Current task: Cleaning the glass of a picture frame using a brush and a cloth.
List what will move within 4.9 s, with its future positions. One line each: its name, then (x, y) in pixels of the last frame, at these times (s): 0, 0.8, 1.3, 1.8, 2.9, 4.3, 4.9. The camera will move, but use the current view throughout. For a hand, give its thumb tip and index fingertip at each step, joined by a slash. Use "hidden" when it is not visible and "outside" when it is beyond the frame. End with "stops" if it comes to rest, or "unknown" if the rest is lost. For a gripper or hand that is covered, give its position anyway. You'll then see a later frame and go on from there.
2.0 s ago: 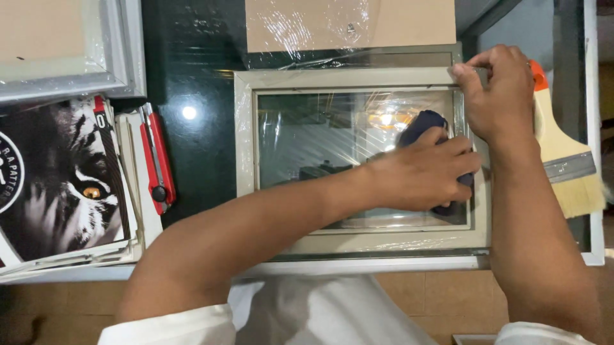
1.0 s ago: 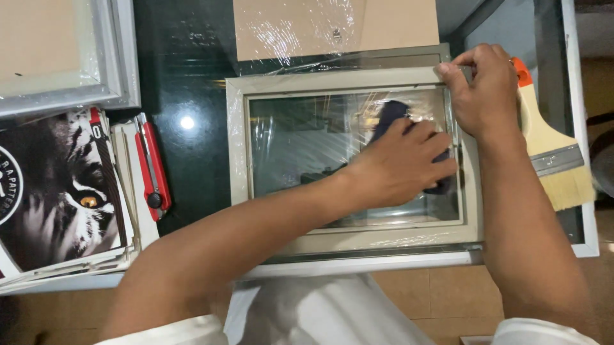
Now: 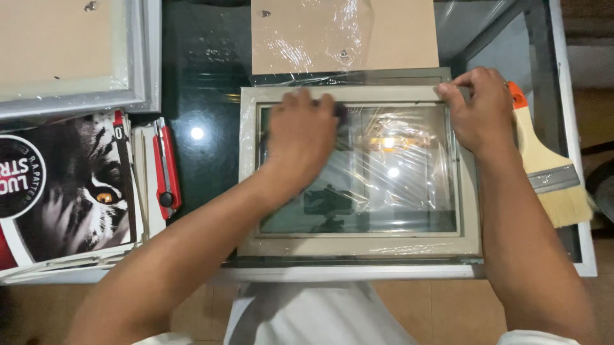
dark navy cloth: (309, 120) (395, 120) (403, 180) (296, 174) (389, 147) (329, 168) (437, 143)
left hand: (332, 120)/(316, 100) (443, 109)/(451, 84) (433, 203)/(440, 198) (330, 217)/(321, 205) (410, 164)/(410, 151) (330, 196)/(334, 174) (443, 172)/(447, 151)
right hand: (444, 87)/(455, 92) (462, 89)/(458, 89) (456, 86)/(455, 93) stops

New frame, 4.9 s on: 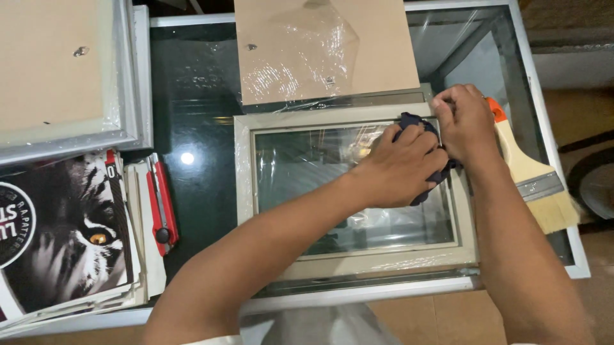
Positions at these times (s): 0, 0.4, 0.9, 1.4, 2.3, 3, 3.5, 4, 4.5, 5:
dark navy cloth: (422, 158) (302, 198) (418, 163) (331, 203) (350, 202) (288, 224) (442, 200) (298, 222) (390, 199) (378, 170)
left hand: (430, 186)/(432, 166) (310, 236)/(308, 204) (436, 191)/(437, 165) (330, 230)/(341, 203) (347, 216)/(366, 206) (260, 242)/(290, 238) (435, 208)/(447, 213) (289, 236)/(307, 238) (379, 209)/(395, 211) (368, 177)/(383, 178)

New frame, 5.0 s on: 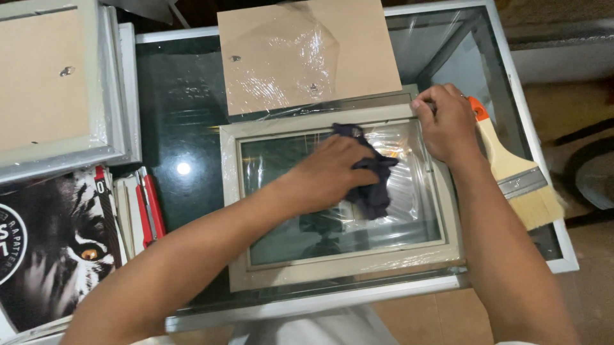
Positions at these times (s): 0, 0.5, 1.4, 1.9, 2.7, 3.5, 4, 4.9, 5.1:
dark navy cloth: (367, 172) (355, 155) (287, 153) (281, 172) (270, 247) (260, 233) (341, 175) (427, 222) (371, 237)
left hand: (358, 179)/(372, 179) (351, 171)/(359, 157) (274, 172)/(287, 145) (211, 165)/(202, 132) (217, 147)/(211, 138) (232, 151)/(215, 137) (227, 148)/(215, 138) (231, 149)/(215, 139) (232, 150)/(215, 139)
right hand: (415, 106)/(419, 104) (423, 102)/(424, 107) (424, 103)/(424, 105) (371, 146)/(370, 112) (249, 282)/(236, 245) (254, 254)/(253, 214) (329, 190)/(339, 164) (440, 246)/(417, 214) (389, 249)/(356, 242)

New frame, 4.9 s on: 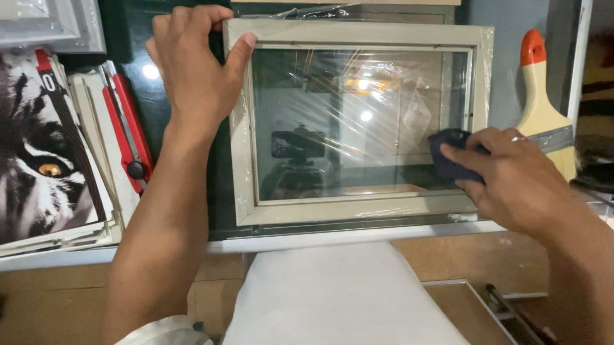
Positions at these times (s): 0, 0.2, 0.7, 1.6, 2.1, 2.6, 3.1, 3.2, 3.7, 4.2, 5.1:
dark navy cloth: (459, 158) (402, 169) (412, 155) (315, 163) (433, 160) (277, 137) (329, 98) (387, 98) (461, 167) (500, 40) (419, 72)
right hand: (470, 184)/(451, 149) (422, 183)/(385, 172) (437, 184)/(406, 167) (345, 179)/(306, 185) (454, 184)/(423, 183) (281, 152)/(262, 119) (327, 90)/(323, 48) (383, 92)/(380, 52) (457, 165)/(457, 129) (497, 58)/(558, 13) (405, 97)/(416, 65)

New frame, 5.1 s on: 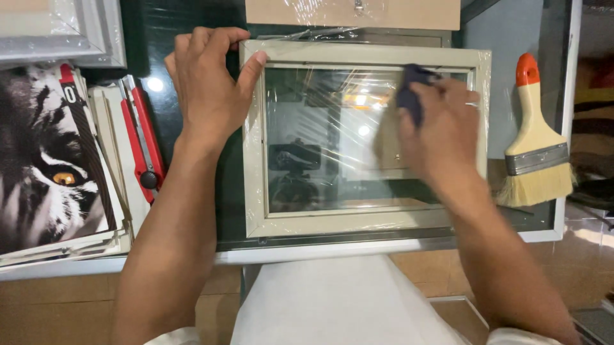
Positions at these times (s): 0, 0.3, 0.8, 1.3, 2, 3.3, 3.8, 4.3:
dark navy cloth: (418, 94) (422, 88) (279, 111) (450, 123) (463, 105) (410, 179) (279, 71) (286, 195)
left hand: (261, 54)/(245, 35) (249, 46)/(245, 34) (253, 51)/(244, 36) (253, 50)/(241, 36) (266, 56)/(247, 37) (265, 56)/(246, 41) (246, 44)/(241, 33) (260, 52)/(241, 39)
right hand: (405, 116)/(416, 88) (405, 106)/(420, 81) (295, 136)/(268, 100) (436, 140)/(452, 113) (463, 98)/(470, 85) (422, 195)/(403, 193) (280, 91)/(267, 66) (308, 211)/(284, 207)

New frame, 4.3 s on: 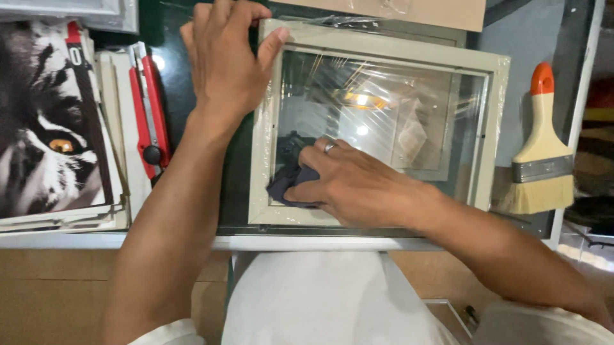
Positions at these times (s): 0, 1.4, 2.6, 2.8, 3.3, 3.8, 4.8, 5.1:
dark navy cloth: (296, 184) (310, 96) (550, 77) (456, 117) (295, 100) (405, 100) (397, 176) (295, 169)
right hand: (317, 202)/(293, 197) (303, 100)/(291, 56) outside/(587, 88) (461, 135)/(464, 109) (290, 129)/(287, 90) (396, 109)/(403, 83) (410, 201)/(382, 199) (316, 191)/(289, 191)

